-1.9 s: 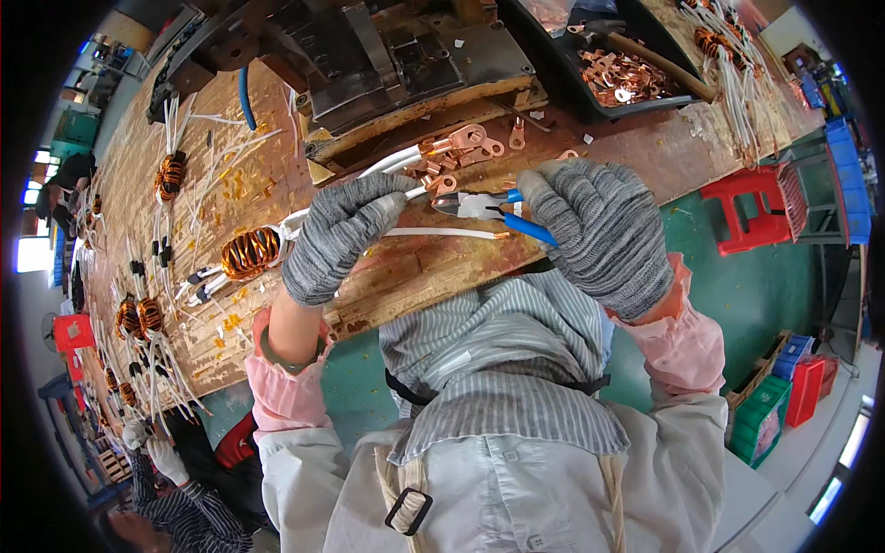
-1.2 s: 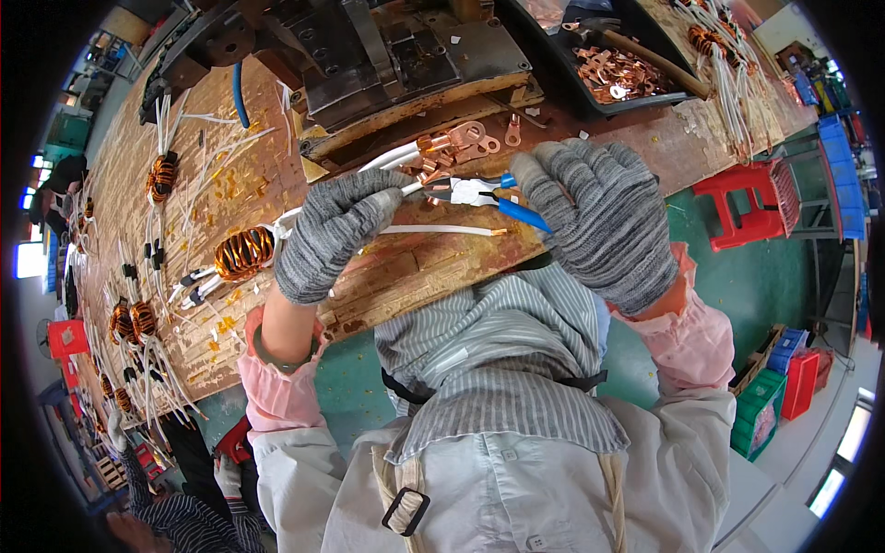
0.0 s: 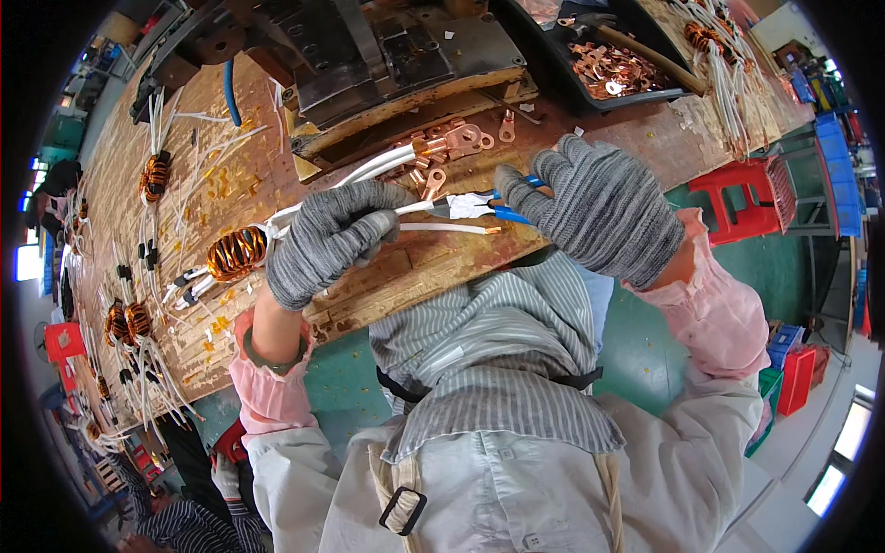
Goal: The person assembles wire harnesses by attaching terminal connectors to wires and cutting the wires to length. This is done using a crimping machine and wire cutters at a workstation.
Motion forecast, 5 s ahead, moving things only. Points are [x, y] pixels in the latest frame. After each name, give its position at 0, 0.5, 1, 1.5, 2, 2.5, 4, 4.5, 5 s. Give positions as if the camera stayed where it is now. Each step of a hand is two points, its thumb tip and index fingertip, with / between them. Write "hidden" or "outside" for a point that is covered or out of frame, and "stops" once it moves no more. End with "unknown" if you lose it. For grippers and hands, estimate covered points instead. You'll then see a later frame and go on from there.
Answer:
blue-handled wire cutters: [487, 206] [483, 202] [538, 201] [499, 220] [492, 221] [492, 224] [479, 207] [453, 195] [432, 191]
left hand: [385, 216]/[400, 199] [382, 217]/[385, 204] [391, 228]/[396, 207] [394, 241]/[398, 222] [395, 244]/[402, 226] [399, 242]/[405, 227] [388, 194]/[405, 179] [381, 185]/[381, 160] [379, 181]/[373, 153]
right hand: [539, 203]/[502, 171] [535, 201]/[502, 164] [580, 227]/[555, 173] [551, 204]/[514, 162] [540, 227]/[503, 175] [543, 221]/[514, 183] [516, 234]/[521, 169] [480, 217]/[496, 153] [452, 223]/[469, 163]

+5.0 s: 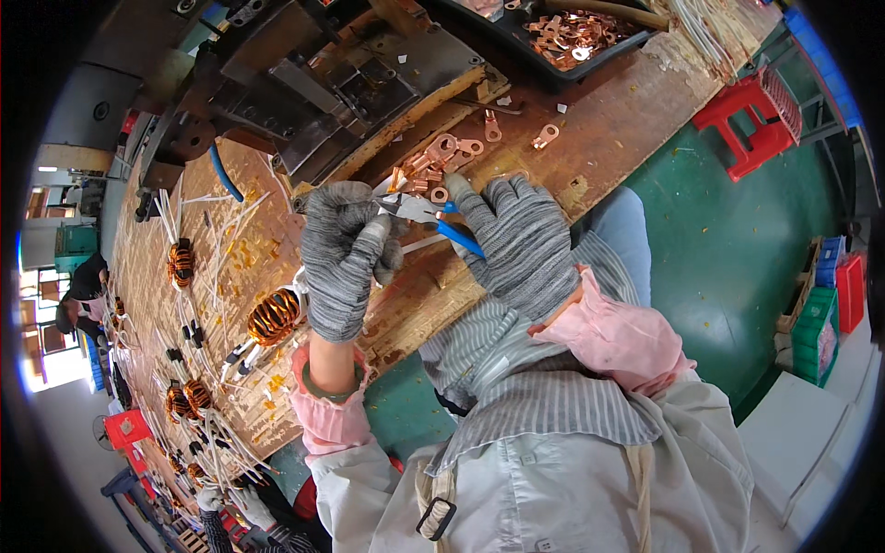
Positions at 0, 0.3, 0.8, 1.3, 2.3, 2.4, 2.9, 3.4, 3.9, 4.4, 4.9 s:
blue-handled wire cutters: [434, 213] [495, 214] [474, 261] [451, 267] [485, 285] [485, 291] [463, 310] [460, 305] [461, 287] [465, 254] [471, 259]
left hand: [378, 219]/[365, 194] [373, 223]/[359, 197] [389, 237]/[408, 204] [366, 238]/[371, 203] [408, 284]/[405, 267] [410, 288]/[407, 271] [392, 313]/[389, 295] [394, 315]/[387, 297] [393, 302]/[386, 284] [397, 299]/[391, 284] [409, 307]/[410, 288]
right hand: [463, 237]/[460, 175] [472, 239]/[473, 202] [484, 301]/[465, 288] [458, 312]/[457, 273] [511, 307]/[478, 278] [508, 316]/[480, 296] [484, 346]/[449, 294] [480, 334]/[437, 285] [460, 308]/[441, 268] [487, 270]/[453, 213] [497, 243]/[431, 212]

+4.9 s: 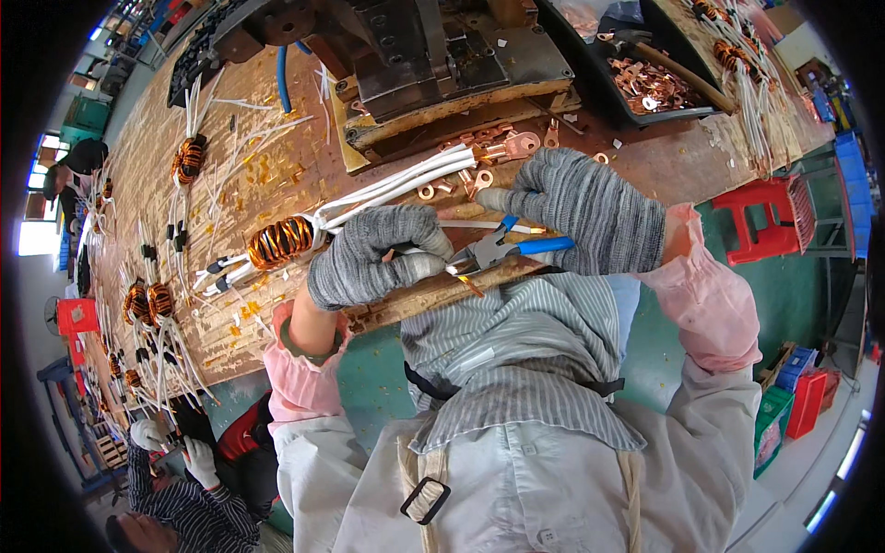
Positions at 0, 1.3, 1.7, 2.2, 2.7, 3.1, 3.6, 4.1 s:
blue-handled wire cutters: [503, 246] [519, 173] [497, 196] [477, 203] [491, 237] [482, 203] [472, 208] [493, 229]
left hand: [437, 271]/[441, 253] [419, 209]/[429, 200] [407, 193]/[414, 185] [419, 204]/[419, 190] [430, 196]/[429, 186] [424, 196]/[424, 186] [423, 204]/[420, 189] [415, 196]/[411, 179]
right hand: [529, 240]/[484, 189] [496, 194]/[483, 202] [514, 211]/[533, 148] [494, 218]/[516, 175] [473, 271]/[476, 270] [487, 224]/[515, 165] [477, 227]/[506, 172] [468, 247]/[466, 225]

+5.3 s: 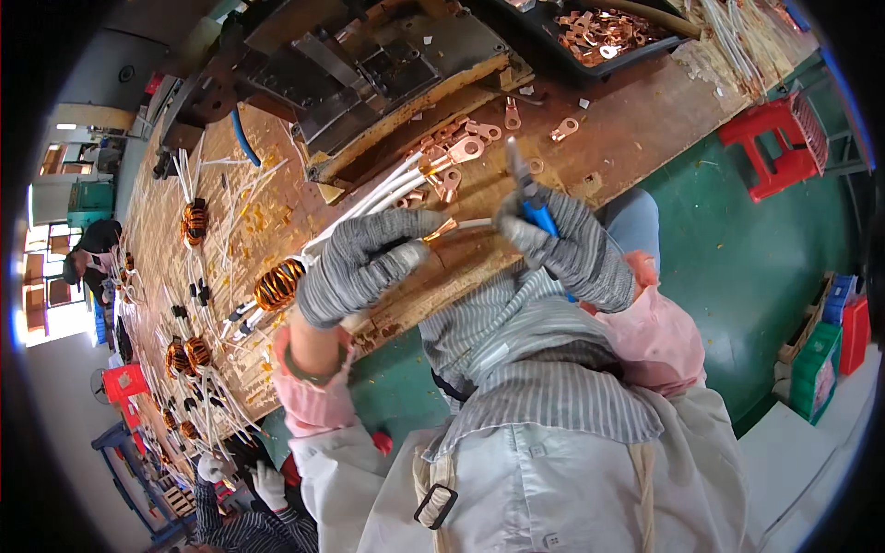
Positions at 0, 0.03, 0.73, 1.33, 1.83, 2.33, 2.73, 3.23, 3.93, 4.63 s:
blue-handled wire cutters: [534, 205] [530, 217] [509, 282] [485, 287] [469, 280] [606, 151] [638, 154] [662, 162] [664, 173] [670, 145]
copper toroidal coil with white leads: [281, 285] [280, 289] [286, 287] [284, 290] [283, 284] [286, 280] [309, 303] [323, 307] [298, 306] [320, 304]
left hand: [406, 240]/[419, 215] [415, 252]/[431, 228] [417, 301]/[425, 278] [404, 305]/[419, 283] [400, 297]/[413, 278] [405, 280]/[411, 266] [426, 267]/[446, 254] [475, 295]/[490, 278] [370, 257]/[361, 251] [418, 250]/[409, 227]
right hand: [511, 217]/[508, 213] [505, 230]/[502, 223] [510, 299]/[503, 251] [502, 272]/[472, 228] [488, 261]/[461, 237] [597, 148]/[610, 145] [625, 161]/[640, 152] [644, 166]/[655, 152] [644, 173]/[648, 160] [655, 153]/[647, 136]

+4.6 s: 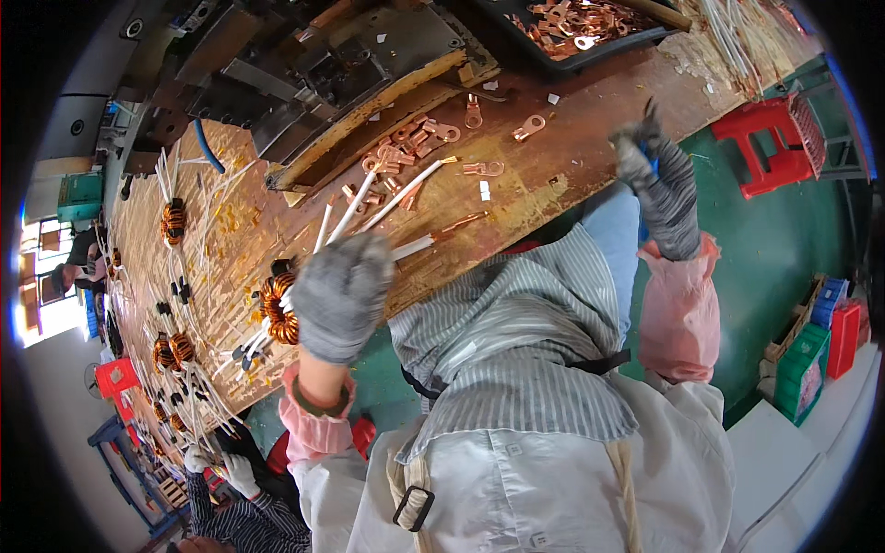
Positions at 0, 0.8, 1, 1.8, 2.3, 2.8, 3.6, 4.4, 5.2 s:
blue-handled wire cutters: [650, 149] [507, 191] [465, 200] [612, 102] [476, 165] [471, 169] [469, 164] [481, 163] [469, 171]
left hand: [377, 253]/[367, 231] [377, 232]/[372, 224] [379, 237]/[374, 228] [391, 216]/[390, 193] [383, 201]/[380, 174] [388, 203]/[385, 179] [390, 208]/[387, 182] [392, 213]/[391, 186] [385, 217]/[389, 182]
right hand: [632, 157]/[626, 137] [475, 200]/[478, 167] [425, 209]/[428, 174] [569, 93]/[568, 93] [495, 179]/[490, 125] [511, 150]/[491, 120] [509, 139]/[488, 108] [513, 138]/[480, 110] [509, 145]/[477, 115]

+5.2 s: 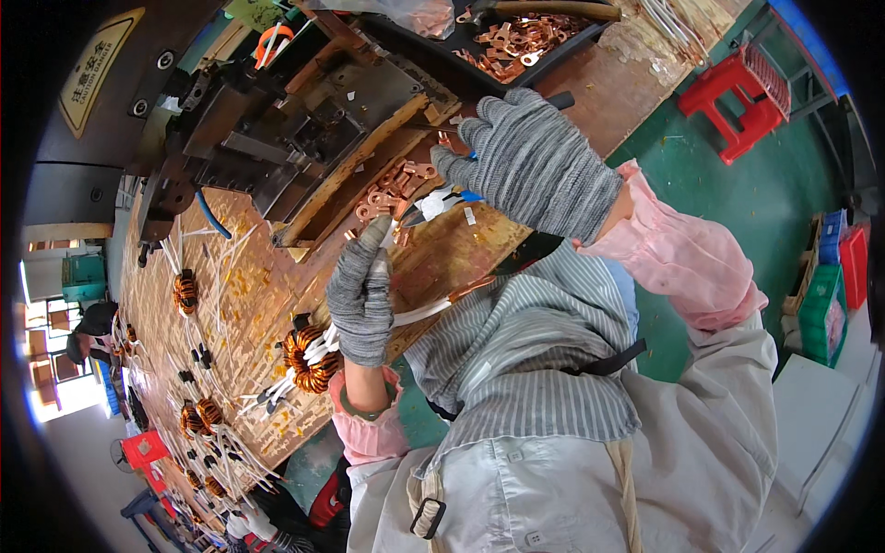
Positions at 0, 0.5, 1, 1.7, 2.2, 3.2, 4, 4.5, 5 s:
blue-handled wire cutters: [445, 200] [440, 202] [438, 203] [502, 225] [467, 205] [475, 203] [491, 216] [554, 102] [460, 208]
left hand: [380, 258]/[377, 226] [374, 260]/[370, 228] [383, 253]/[379, 231] [409, 253]/[403, 240] [415, 258]/[414, 244] [420, 263]/[419, 248] [432, 270]/[433, 254] [412, 254]/[421, 237] [379, 241]/[379, 220]
right hand: [475, 169]/[441, 149] [471, 170]/[440, 151] [470, 172]/[440, 154] [534, 227]/[520, 209] [493, 170]/[451, 148] [498, 175]/[465, 161] [514, 189]/[512, 182] [528, 113]/[526, 94] [495, 226]/[485, 158]

